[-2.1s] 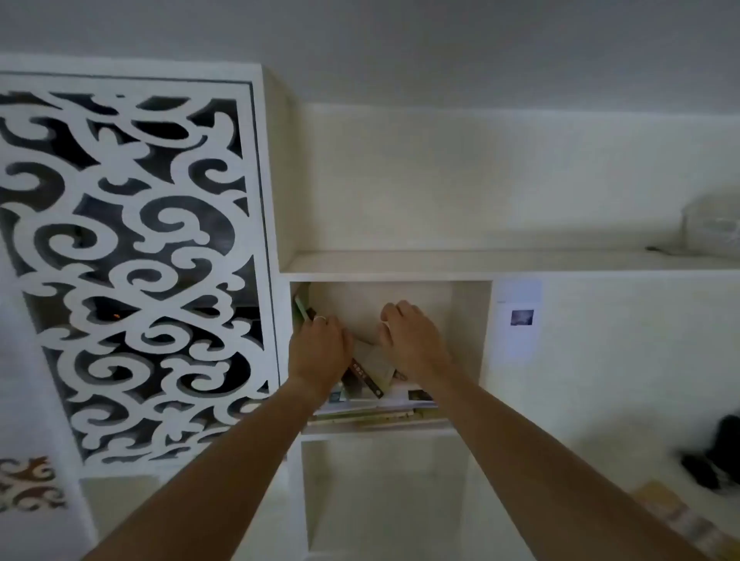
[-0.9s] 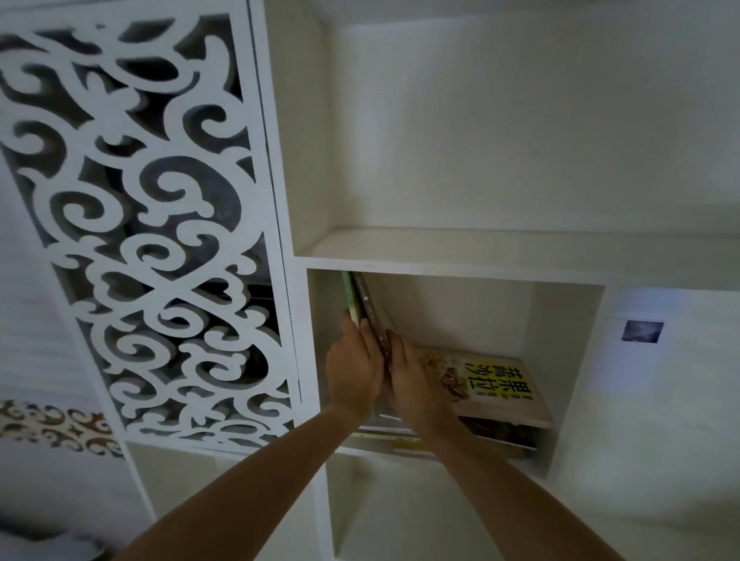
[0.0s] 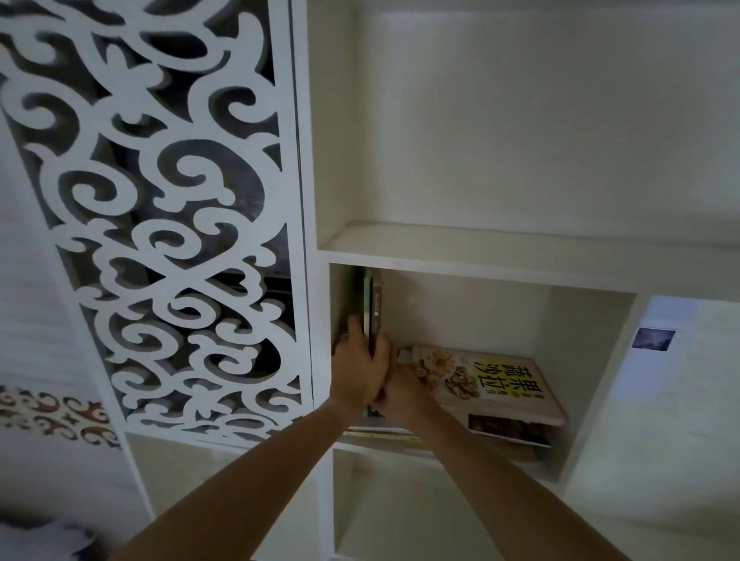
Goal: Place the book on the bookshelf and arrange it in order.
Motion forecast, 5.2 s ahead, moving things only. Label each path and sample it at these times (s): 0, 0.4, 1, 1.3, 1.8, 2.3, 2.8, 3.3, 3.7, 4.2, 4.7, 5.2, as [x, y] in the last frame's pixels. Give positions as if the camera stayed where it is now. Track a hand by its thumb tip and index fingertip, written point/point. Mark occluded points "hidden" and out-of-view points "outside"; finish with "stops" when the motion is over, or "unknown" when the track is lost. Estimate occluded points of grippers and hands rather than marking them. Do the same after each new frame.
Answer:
green and brown books: [371, 324] [362, 329] [368, 363] stops
bunch of books with pink salad cookbook: [486, 383] [486, 383] [478, 384] [475, 383] [460, 348] [408, 324] [411, 337] [380, 337] [381, 344] [368, 349] [365, 364] [365, 364]
thin lavender book: hidden hidden hidden hidden hidden [481, 399] [481, 399] [481, 399] [481, 399] [481, 399] [492, 408] [465, 389]
orange magazine with red and white spine: hidden hidden hidden hidden hidden hidden hidden [381, 332] [380, 339] [365, 344] [367, 363] [367, 363]
bunch of magazines with lime green spine: hidden hidden hidden hidden hidden hidden hidden [391, 329] [391, 338] [375, 344] [377, 359] [377, 359]
left hand: [383, 324]/[369, 324] [365, 332]/[362, 357] [478, 459]/[468, 388] [485, 431]/[468, 375] [465, 379]/[441, 346] [420, 330]/[399, 326] [418, 361]/[386, 349] [396, 360]/[377, 348] [391, 363]/[378, 368] [369, 378]/[360, 377] [451, 421]/[440, 405] [438, 403]/[439, 383]
right hand: [364, 391]/[371, 362] [358, 387]/[364, 383] [473, 366]/[467, 355] [482, 354]/[480, 351] [494, 334]/[508, 313] [393, 368]/[399, 336] [416, 348]/[436, 308] [357, 354]/[393, 294] [364, 359]/[392, 296] [361, 360]/[382, 301] [431, 360]/[426, 363] [485, 351]/[483, 343]

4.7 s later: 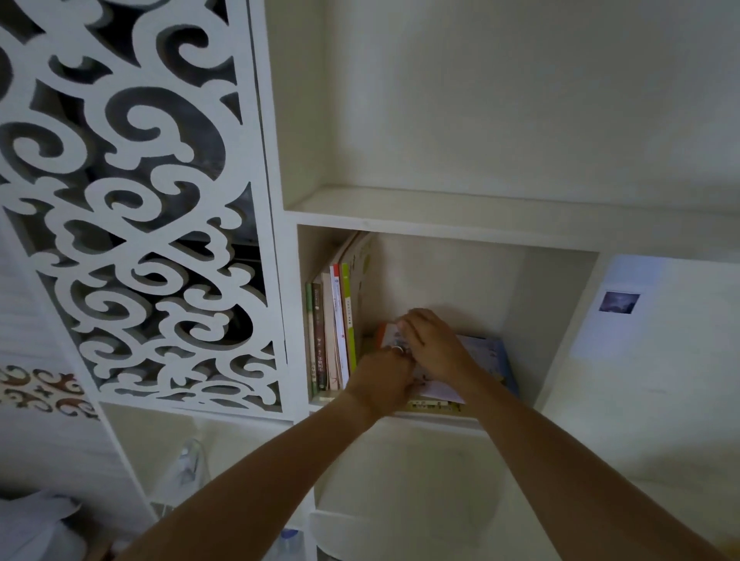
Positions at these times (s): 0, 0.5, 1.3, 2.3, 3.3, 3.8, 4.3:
thin lavender book: [457, 364] [433, 348] [378, 297] [366, 313] [366, 313] [402, 314] hidden
bunch of books with orange and black cover: [490, 362] [490, 362] [490, 362] [421, 353] [424, 352] [438, 324] [396, 285]
left hand: [423, 381]/[413, 367] [412, 366]/[413, 347] [378, 359]/[371, 345] [430, 428]/[434, 353] [428, 398]/[435, 346] [429, 353]/[416, 329] [393, 308]/[385, 293]
right hand: [404, 324]/[400, 328] [456, 314]/[455, 307] [363, 331]/[370, 325] [429, 321]/[422, 318] [458, 316]/[454, 309] [466, 312]/[487, 294] [387, 310]/[430, 260]

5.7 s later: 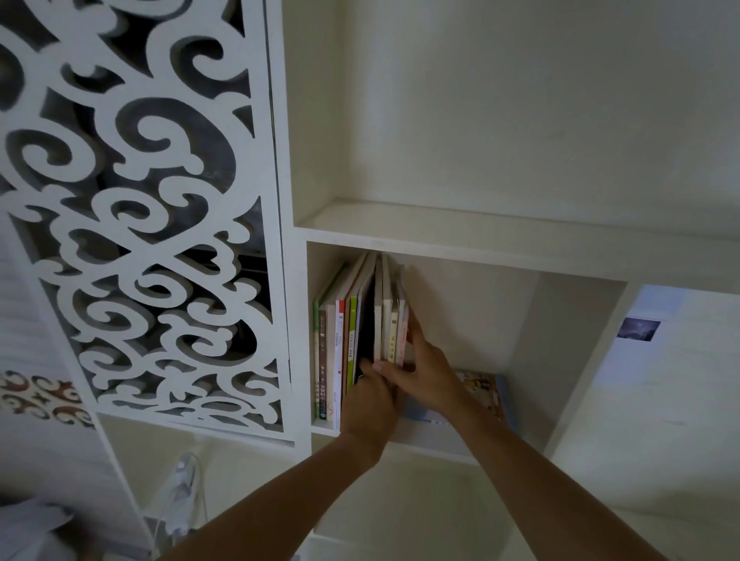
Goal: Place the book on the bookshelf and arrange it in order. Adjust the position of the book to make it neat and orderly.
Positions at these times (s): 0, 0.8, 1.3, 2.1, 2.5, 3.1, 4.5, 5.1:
thin lavender book: [362, 330] [360, 350] [360, 350] hidden hidden hidden hidden hidden
bunch of books with orange and black cover: [391, 330] [375, 336] [366, 364] stops
small blue picture book: [468, 399] [468, 399] [468, 399] [437, 359] [399, 350] [393, 362] [385, 411] [385, 411]
left hand: [398, 373]/[382, 360] [390, 404]/[394, 392] [414, 414]/[423, 391] [430, 356]/[422, 339] [400, 348]/[409, 335] [397, 368]/[401, 345] [369, 340]/[351, 301] [357, 327]/[339, 287]
right hand: [372, 363]/[403, 301] [365, 379]/[400, 311] [372, 367]/[390, 306] [445, 381]/[435, 362] [391, 364]/[391, 347] [381, 381]/[388, 348] [364, 357]/[396, 296] [346, 343]/[366, 276]

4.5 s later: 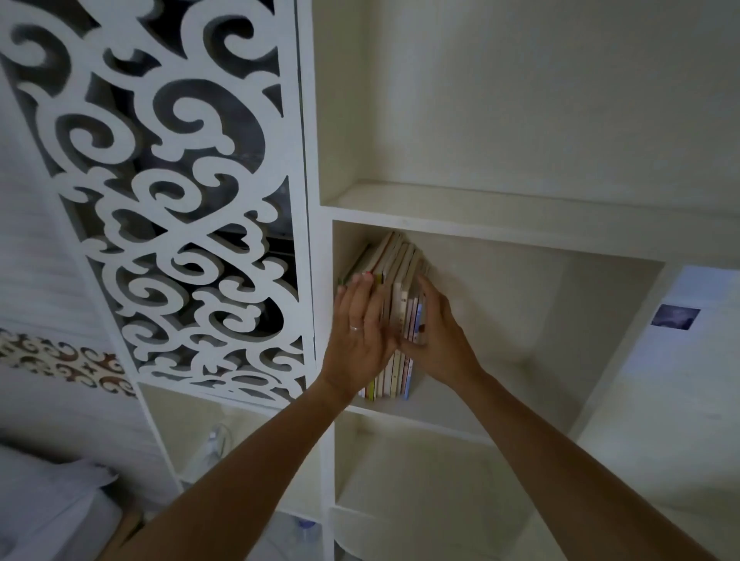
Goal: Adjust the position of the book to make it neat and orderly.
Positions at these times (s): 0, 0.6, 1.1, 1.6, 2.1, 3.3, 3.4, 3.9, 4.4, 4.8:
orange magazine with red and white spine: [365, 329] [365, 329] [364, 304] [358, 326] [358, 335] [305, 368] [296, 371] [264, 381] [305, 364] [353, 329]
left hand: [391, 320]/[375, 281] [380, 307]/[363, 267] [372, 298]/[366, 284] [365, 307]/[361, 305] [366, 316]/[365, 310] [302, 348]/[300, 330] [298, 349]/[295, 333] [276, 338]/[270, 319] [308, 330]/[296, 312] [352, 309]/[347, 298]
right hand: [387, 336]/[419, 277] [369, 321]/[390, 257] [368, 321]/[396, 261] [365, 325]/[405, 269] [360, 330]/[400, 270] [358, 296]/[355, 263] [362, 297]/[354, 261] [346, 294]/[357, 271] [359, 305]/[366, 271] [363, 298]/[373, 270]

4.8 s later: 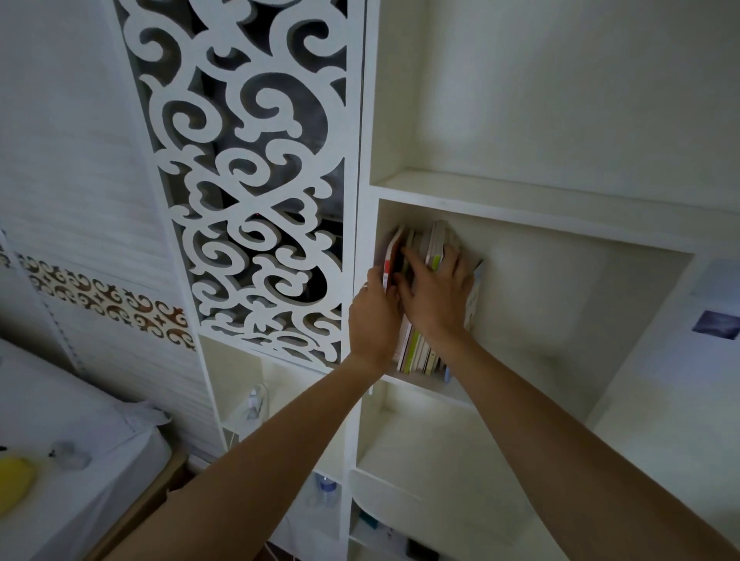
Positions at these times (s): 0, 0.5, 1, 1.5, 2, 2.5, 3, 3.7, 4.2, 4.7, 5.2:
orange magazine with red and white spine: [390, 283] [399, 279] [391, 261] [399, 240] stops
bunch of magazines with lime green spine: [410, 349] [410, 349] [410, 349] [410, 349] [416, 291] [412, 294] [400, 305] [357, 304] [357, 305] [376, 296] [392, 282]
left hand: [389, 280]/[385, 271] [412, 292]/[400, 262] [398, 293]/[392, 276] [409, 302]/[388, 274] [421, 270]/[417, 255] [427, 286]/[405, 267] [412, 303]/[398, 291] [363, 313]/[350, 303] [366, 309]/[350, 296] [383, 296]/[369, 296] [397, 280]/[384, 277]
right hand: [400, 274]/[411, 249] [417, 270]/[426, 235] [414, 275]/[423, 245] [414, 277]/[434, 242] [422, 289]/[434, 248] [423, 298]/[432, 252] [414, 293]/[425, 241] [404, 273]/[400, 238] [398, 267]/[416, 251] [407, 288]/[420, 262] [429, 281]/[439, 257]

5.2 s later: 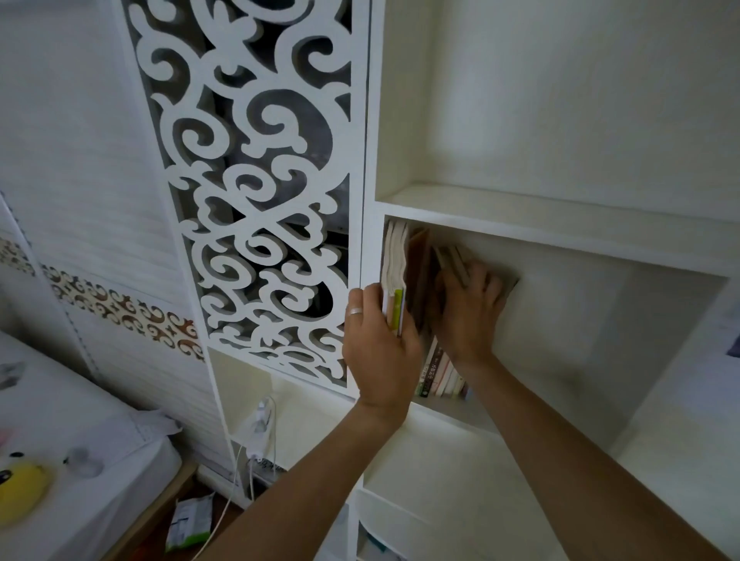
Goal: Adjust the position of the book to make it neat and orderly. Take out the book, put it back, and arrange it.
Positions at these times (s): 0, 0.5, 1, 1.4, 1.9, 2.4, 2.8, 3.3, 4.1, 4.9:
small blue picture book: [504, 301] [504, 301] [504, 301] [504, 301] [504, 301] [504, 301] [504, 301] [470, 337] [464, 370] [464, 370]
orange magazine with red and white spine: [417, 278] [413, 277] [409, 277] [407, 276] [400, 275] [392, 273] stops
bunch of magazines with lime green spine: [397, 303] [406, 296] [411, 289] [415, 285] [408, 269] [400, 278] stops
left hand: [402, 301]/[388, 297] [419, 297]/[400, 289] [426, 293]/[405, 281] [423, 292]/[402, 265] [423, 307]/[406, 272] [411, 324]/[409, 289] [425, 320]/[408, 281] [424, 321]/[405, 283] [422, 317]/[406, 283] [428, 358]/[401, 314]
right hand: [438, 299]/[448, 274] [435, 304]/[443, 286] [432, 290]/[439, 282] [432, 295]/[439, 280] [428, 291]/[438, 274] [436, 290]/[435, 274] [454, 305]/[466, 269] [444, 349]/[467, 306] [432, 303]/[446, 261] [427, 301]/[436, 272]

